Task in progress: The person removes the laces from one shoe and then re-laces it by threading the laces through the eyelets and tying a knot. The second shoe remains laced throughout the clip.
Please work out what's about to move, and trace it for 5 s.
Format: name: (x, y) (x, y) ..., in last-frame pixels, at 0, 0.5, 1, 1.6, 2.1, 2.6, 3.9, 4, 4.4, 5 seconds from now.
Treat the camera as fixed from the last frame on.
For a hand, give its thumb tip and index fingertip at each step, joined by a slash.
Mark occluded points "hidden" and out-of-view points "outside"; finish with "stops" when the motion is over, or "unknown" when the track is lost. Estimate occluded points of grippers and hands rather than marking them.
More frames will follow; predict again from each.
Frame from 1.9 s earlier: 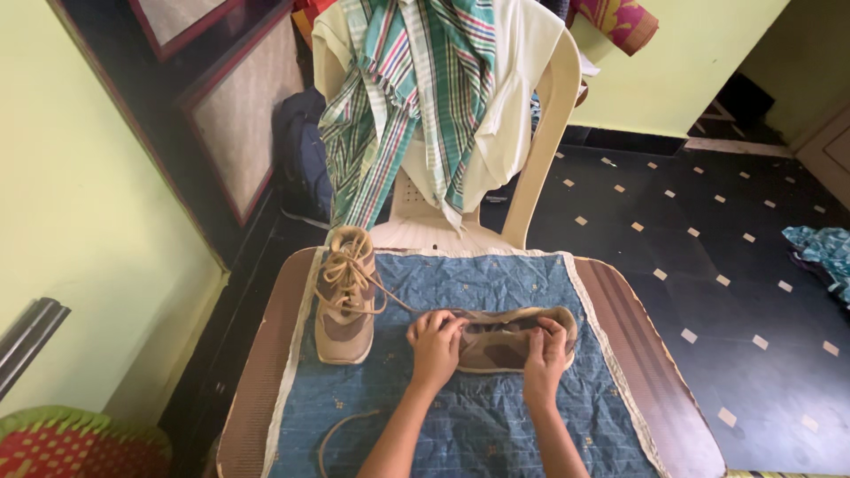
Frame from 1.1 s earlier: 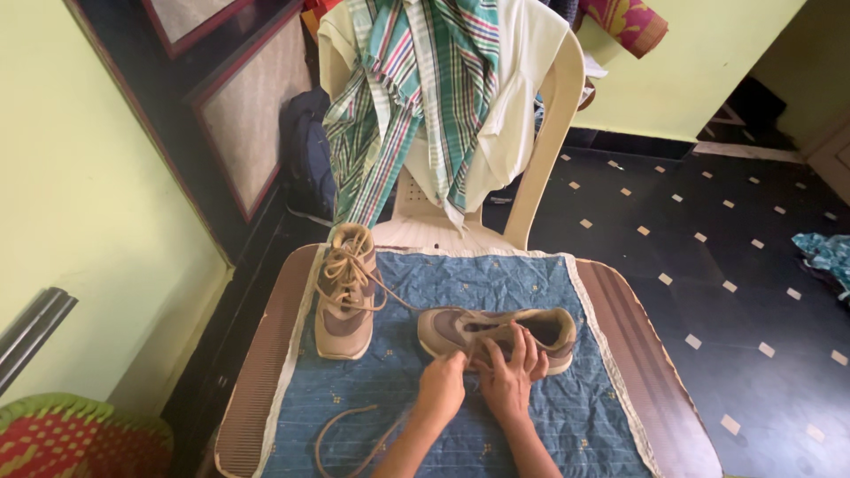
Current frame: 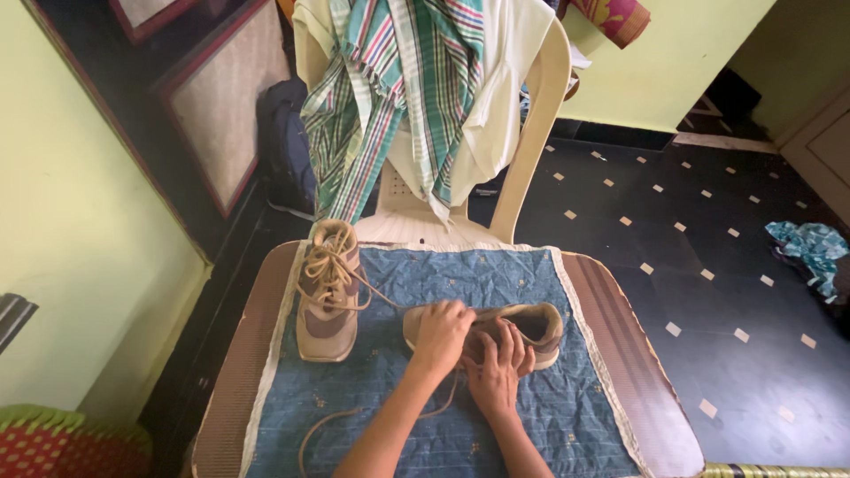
tan shoelace: (444, 398) (465, 359) (460, 365) (492, 356) (440, 368) (475, 404) (424, 386) stops
left hand: (466, 326)/(469, 317) (484, 389)/(491, 375) (441, 441)/(474, 413) (468, 376)/(465, 361) (478, 393)/(480, 391) (464, 322)/(464, 309) (463, 313)/(461, 306) (463, 314)/(461, 306) (463, 313)/(463, 307) (463, 314)/(468, 310)
right hand: (465, 360)/(482, 334) (487, 355)/(495, 337) (483, 369)/(485, 350) (468, 386)/(473, 360) (524, 357)/(509, 350) (517, 330)/(514, 322) (476, 321)/(479, 318) stops

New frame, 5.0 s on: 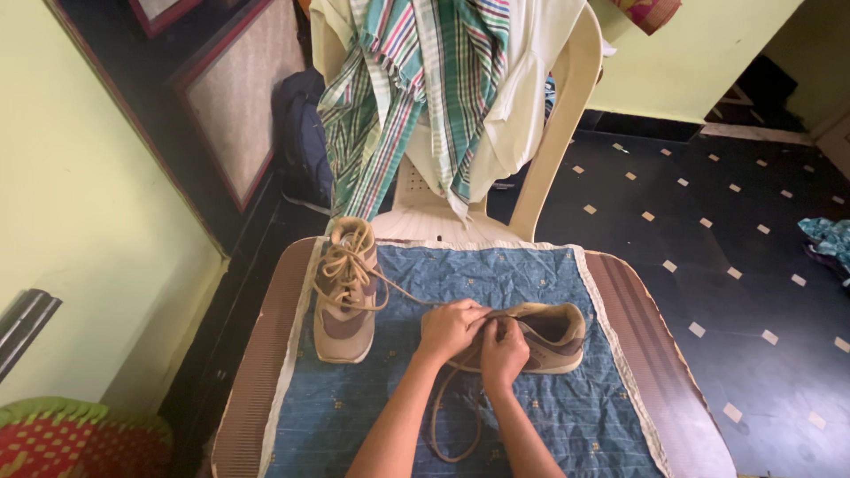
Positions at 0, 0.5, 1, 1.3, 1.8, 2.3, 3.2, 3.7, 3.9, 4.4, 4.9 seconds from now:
tan shoelace: (442, 389) (444, 389) (479, 386) (489, 387) (488, 337) (488, 340) (464, 260) (444, 251) (431, 273) (458, 300) (460, 306)
left hand: (483, 317)/(489, 312) (492, 308)/(489, 307) (491, 304)/(487, 305) (487, 306)/(483, 305) (453, 229)/(451, 230) (485, 290)/(495, 283) (422, 197)/(426, 190) (376, 170)/(380, 167) (383, 192)/(375, 179) (467, 309)/(477, 306) (463, 309)/(465, 308)
right hand: (493, 319)/(499, 319) (496, 318)/(499, 315) (497, 324)/(496, 320) (525, 300)/(521, 290) (523, 315)/(517, 310) (523, 320)/(519, 314) (523, 321)/(519, 315) (523, 320)/(518, 314) (524, 321)/(519, 314) (522, 329)/(534, 319) (545, 332)/(548, 322)

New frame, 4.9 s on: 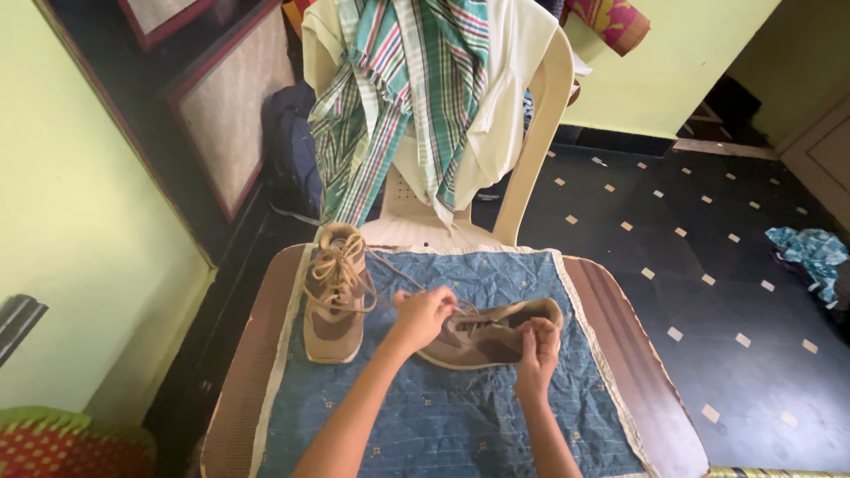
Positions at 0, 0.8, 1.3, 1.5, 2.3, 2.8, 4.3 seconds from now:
tan shoelace: (449, 305) (489, 317) (470, 311) (470, 311) (418, 310) (428, 316) (409, 307)
left hand: (451, 308)/(454, 307) (453, 301)/(448, 252) (380, 288)/(357, 254) (368, 291)/(350, 261) (496, 358)/(506, 331) (449, 343)/(463, 332) (476, 321)/(482, 321)
right hand: (530, 330)/(532, 321) (557, 368)/(538, 367) (624, 362)/(615, 351) (630, 359)/(624, 348) (529, 356)/(529, 344) (512, 356)/(512, 349) (492, 344)/(491, 331)

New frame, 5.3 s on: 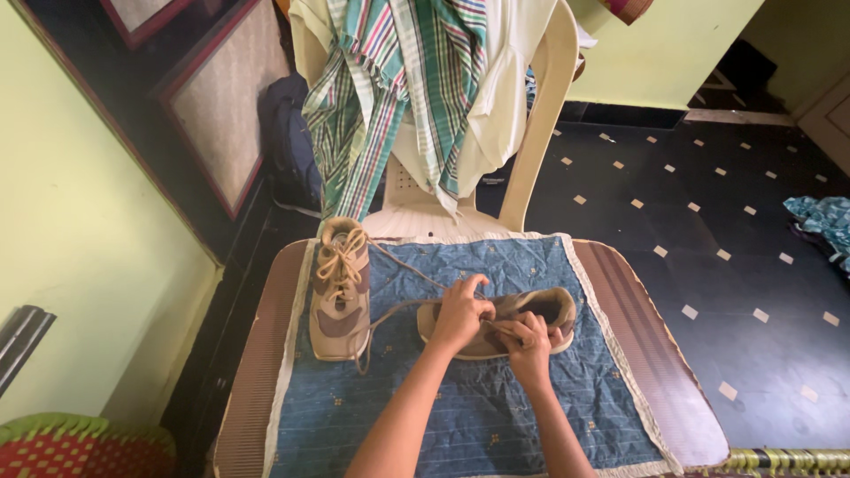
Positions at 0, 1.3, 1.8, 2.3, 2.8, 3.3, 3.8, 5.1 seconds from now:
right hand: (498, 336)/(498, 322) (499, 335)/(497, 325) (499, 335)/(501, 325) (499, 328)/(506, 321) (502, 327)/(516, 312) (501, 329)/(512, 316) (500, 331)/(513, 317) (505, 342)/(514, 335)

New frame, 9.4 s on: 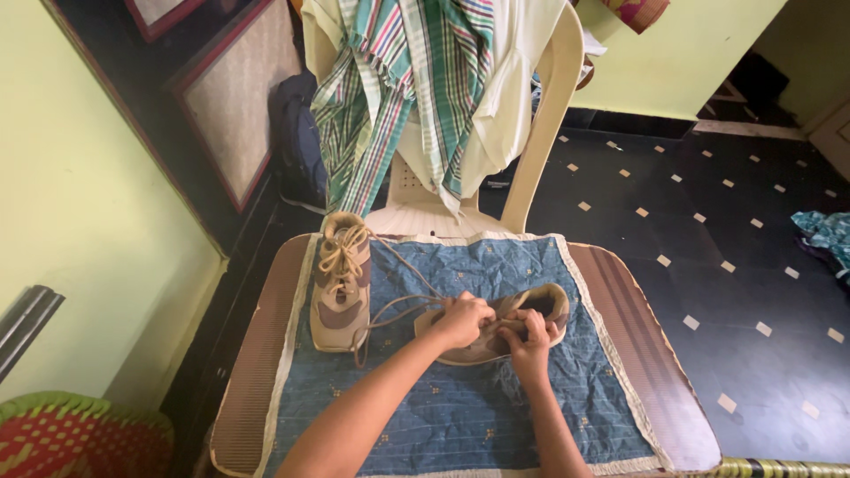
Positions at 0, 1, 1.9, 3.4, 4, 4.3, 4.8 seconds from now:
right hand: (500, 329)/(510, 319) (501, 327)/(508, 319) (488, 320)/(487, 315) (488, 320)/(485, 316) (496, 314)/(489, 309) (501, 280)/(496, 278) (488, 310)/(483, 307)

